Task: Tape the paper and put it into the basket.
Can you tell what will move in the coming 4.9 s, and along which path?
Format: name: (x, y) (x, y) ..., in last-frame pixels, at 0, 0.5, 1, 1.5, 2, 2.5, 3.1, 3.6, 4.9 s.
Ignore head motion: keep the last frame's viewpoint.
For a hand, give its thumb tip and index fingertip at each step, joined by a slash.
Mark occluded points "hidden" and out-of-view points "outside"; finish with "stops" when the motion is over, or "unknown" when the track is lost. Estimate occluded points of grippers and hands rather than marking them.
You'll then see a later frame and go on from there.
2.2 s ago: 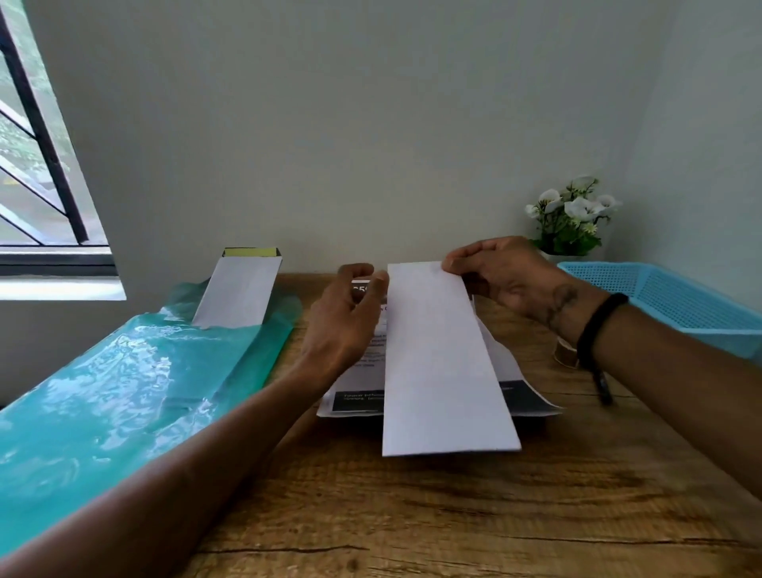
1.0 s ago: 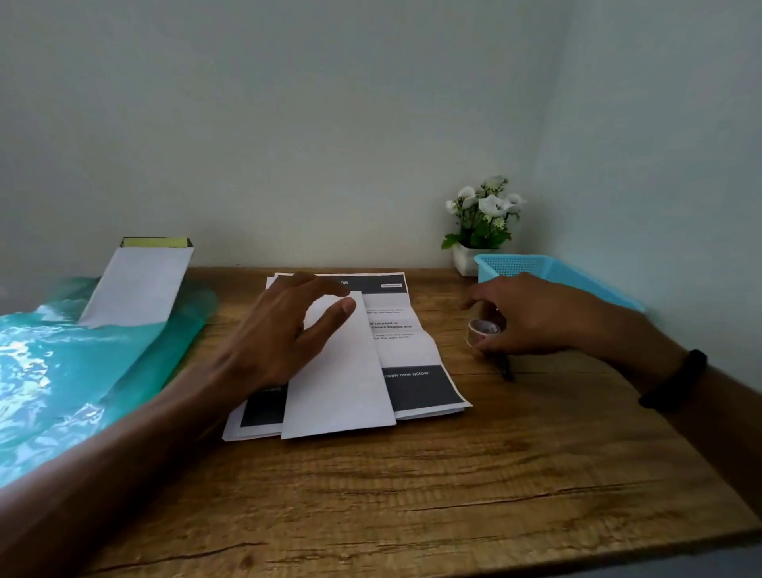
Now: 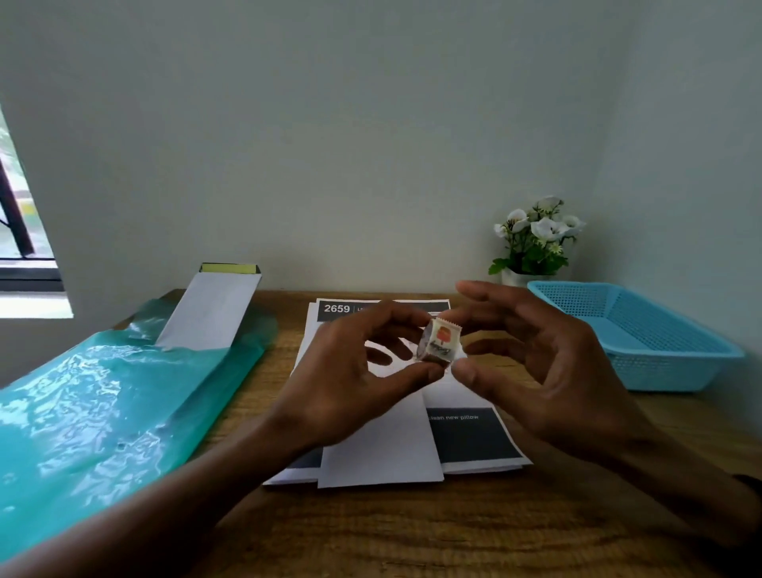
white envelope: (381, 435) (381, 435) (381, 435) (381, 435) (381, 435) (379, 396) (353, 243) (350, 247) (346, 236)
small roll of stamp tape: (437, 343) (427, 349) (502, 328) (530, 355) stops
small red and white stamp sticker: hidden hidden (560, 303) (562, 316) (444, 332) (430, 321) (449, 231) (401, 325) (410, 324)
left hand: (436, 364)/(430, 314) (435, 369)/(417, 330) (500, 345)/(497, 308) (501, 338)/(506, 307) (377, 343)/(349, 338) (382, 369)/(368, 355) (393, 312)/(391, 301) (377, 325)/(377, 317) (397, 317)/(388, 301)
right hand: (456, 368)/(465, 281) (456, 346)/(466, 297) (576, 297)/(596, 265) (590, 315)/(599, 291) (429, 377)/(459, 297) (395, 415)/(425, 289) (403, 264)/(464, 207) (408, 323)/(434, 285) (420, 318)/(441, 300)

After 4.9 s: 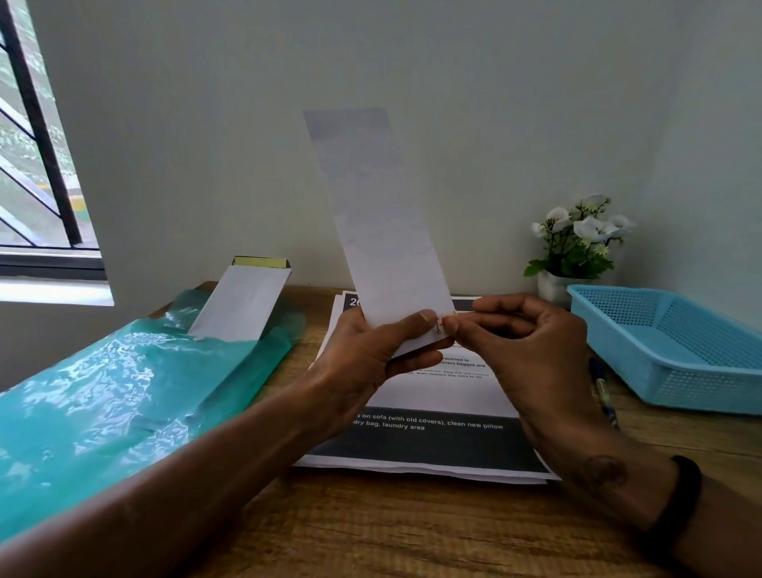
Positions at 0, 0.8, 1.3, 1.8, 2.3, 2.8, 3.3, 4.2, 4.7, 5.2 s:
white envelope: (379, 229) (383, 210) (395, 195) (389, 205) (392, 207) (383, 262) (413, 210) outside (750, 358) (725, 356)
small red and white stamp sticker: (442, 324) (439, 323) (437, 326) (443, 324) (440, 325) (432, 347) (368, 318) hidden hidden hidden
left hand: (428, 316)/(419, 299) (431, 315)/(420, 295) (427, 318)/(420, 297) (426, 327)/(414, 302) (429, 343)/(405, 310) (367, 262)/(360, 246) (401, 184)/(400, 206) outside outside outside/(749, 343)
right hand: (453, 318)/(476, 300) (446, 319)/(472, 297) (452, 320)/(471, 283) (465, 320)/(467, 297) (455, 343)/(459, 313) (445, 345)/(451, 320) (486, 110)/(484, 39) outside outside outside

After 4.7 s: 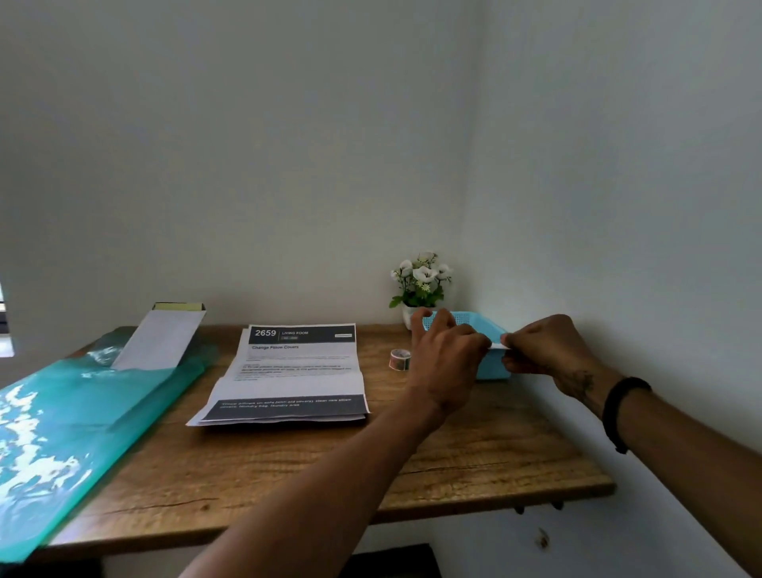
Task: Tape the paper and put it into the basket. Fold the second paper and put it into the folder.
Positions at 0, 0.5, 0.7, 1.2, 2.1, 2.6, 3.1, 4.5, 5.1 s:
white envelope: (493, 346) (482, 346) (464, 344) stops
printed sheet with dark bands, headed 2659: (289, 373) (289, 373) (289, 373) (289, 373) (279, 365) (286, 365) (290, 384) (297, 355) (291, 362)
left hand: (479, 364)/(482, 350) (485, 343)/(470, 333) (427, 308)/(423, 310) (249, 325)/(253, 340) (254, 348)/(261, 337) (257, 337)/(249, 329) (236, 348)/(260, 333) (246, 337)/(256, 327) (244, 334)/(254, 321)
right hand: (503, 343)/(512, 344) (492, 333)/(503, 336) (452, 311)/(464, 317) (319, 347)/(337, 335) (321, 361)/(339, 335) (345, 329)/(360, 306) (368, 326)/(350, 324) (351, 336)/(348, 325) (368, 307)/(350, 319)

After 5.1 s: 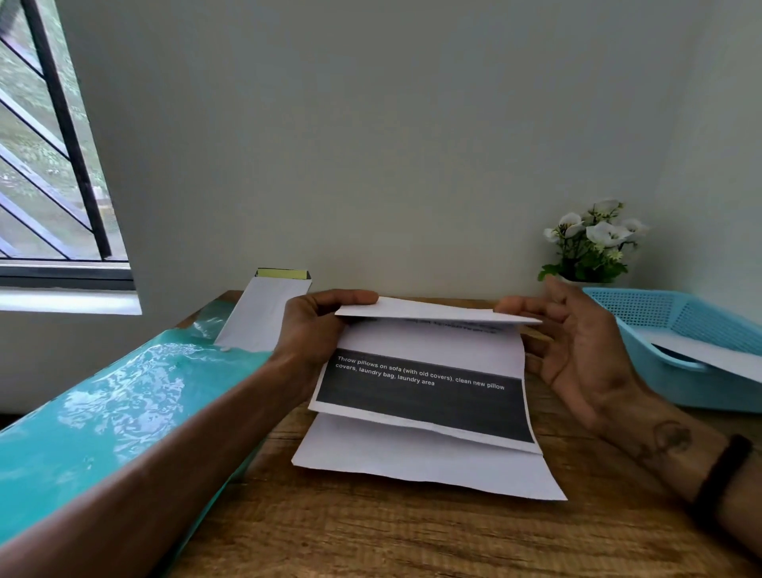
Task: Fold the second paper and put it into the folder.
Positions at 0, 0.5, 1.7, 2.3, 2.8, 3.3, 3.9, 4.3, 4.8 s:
printed sheet with dark bands, headed 2659: (429, 364) (430, 339) (429, 320) (412, 329) (429, 362) (438, 375) stops
white envelope with yellow flap: (261, 312) (261, 312) (261, 312) (261, 312) (261, 312) (261, 312) (266, 303) (263, 288) (280, 237)
left hand: (360, 316)/(373, 299) (345, 287)/(358, 270) (380, 305)/(368, 304) (408, 314)/(398, 304) (273, 277)/(250, 274) (249, 301)/(234, 295) (222, 281)/(219, 287) (205, 273)/(206, 281) (206, 271)/(210, 284)
right hand: (541, 286)/(506, 302) (490, 335)/(497, 301) (493, 353)/(481, 326) (468, 341)/(470, 323) (473, 349)/(476, 319) (374, 338)/(378, 316) (288, 277)/(292, 265) (291, 238)/(293, 236) (345, 147)/(346, 148)

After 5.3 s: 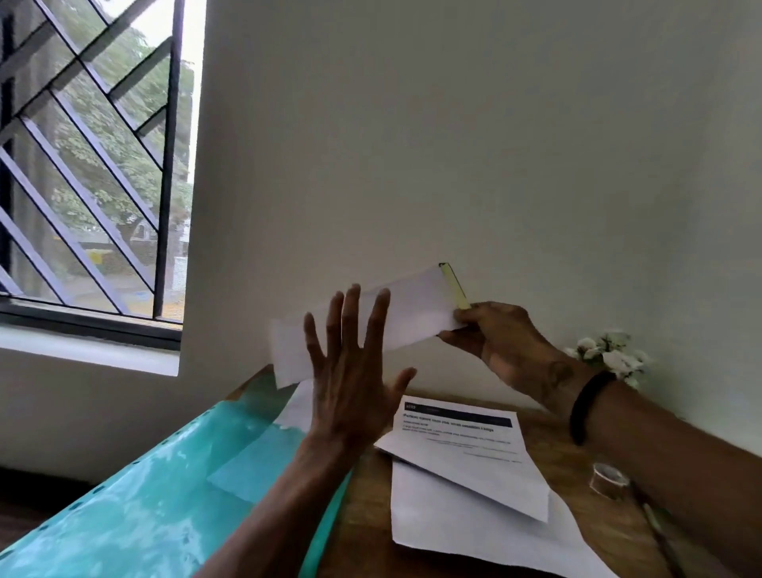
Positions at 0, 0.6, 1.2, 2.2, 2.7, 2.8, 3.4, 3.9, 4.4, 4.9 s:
white envelope with yellow flap: (369, 324) (386, 368) (398, 388) (406, 426) (418, 406) (426, 412) (436, 401) (420, 390) (412, 398) (433, 396)
left hand: (421, 364)/(379, 291) (421, 397)/(414, 323) (413, 421)/(437, 341) (456, 448)/(480, 371) (444, 448)/(453, 357) (452, 457)/(464, 363) (431, 429)/(447, 352) (425, 423)/(430, 350) (439, 422)/(446, 357) (444, 430)/(435, 345)
right hand: (456, 318)/(454, 319) (483, 378)/(475, 379) (496, 404)/(488, 384) (494, 421)/(477, 403) (498, 422)/(479, 404) (485, 433)/(477, 408) (491, 458)/(497, 412) (510, 400)/(517, 401) (508, 393)/(492, 390) (505, 413)/(486, 390)

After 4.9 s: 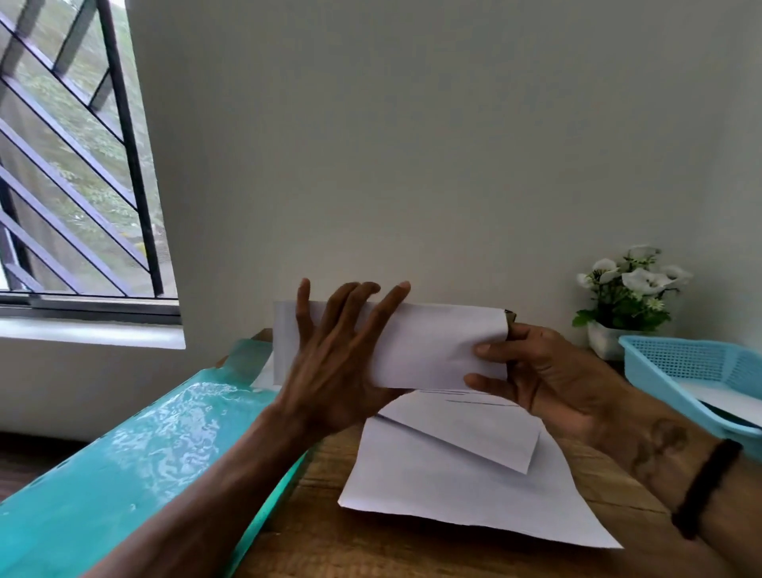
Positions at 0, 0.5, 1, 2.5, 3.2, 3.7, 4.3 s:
printed sheet with dark bands, headed 2659: (467, 429) (467, 429) (441, 429) (490, 320) (492, 349) (478, 330) hidden
white envelope with yellow flap: (393, 344) (387, 343) (328, 296) (315, 316) (354, 331) (346, 327) (378, 335)
left hand: (415, 380)/(397, 288) (387, 368)/(387, 299) (350, 328)/(301, 267) (323, 344)/(304, 277) (342, 365)/(357, 284) (342, 364)/(348, 282) (367, 369)/(377, 286)
right hand: (478, 356)/(460, 332) (477, 325)/(454, 334) (465, 467)/(486, 411) (531, 327)/(530, 314) (502, 342)/(500, 327) (508, 332)/(514, 322) (475, 351)/(488, 342)

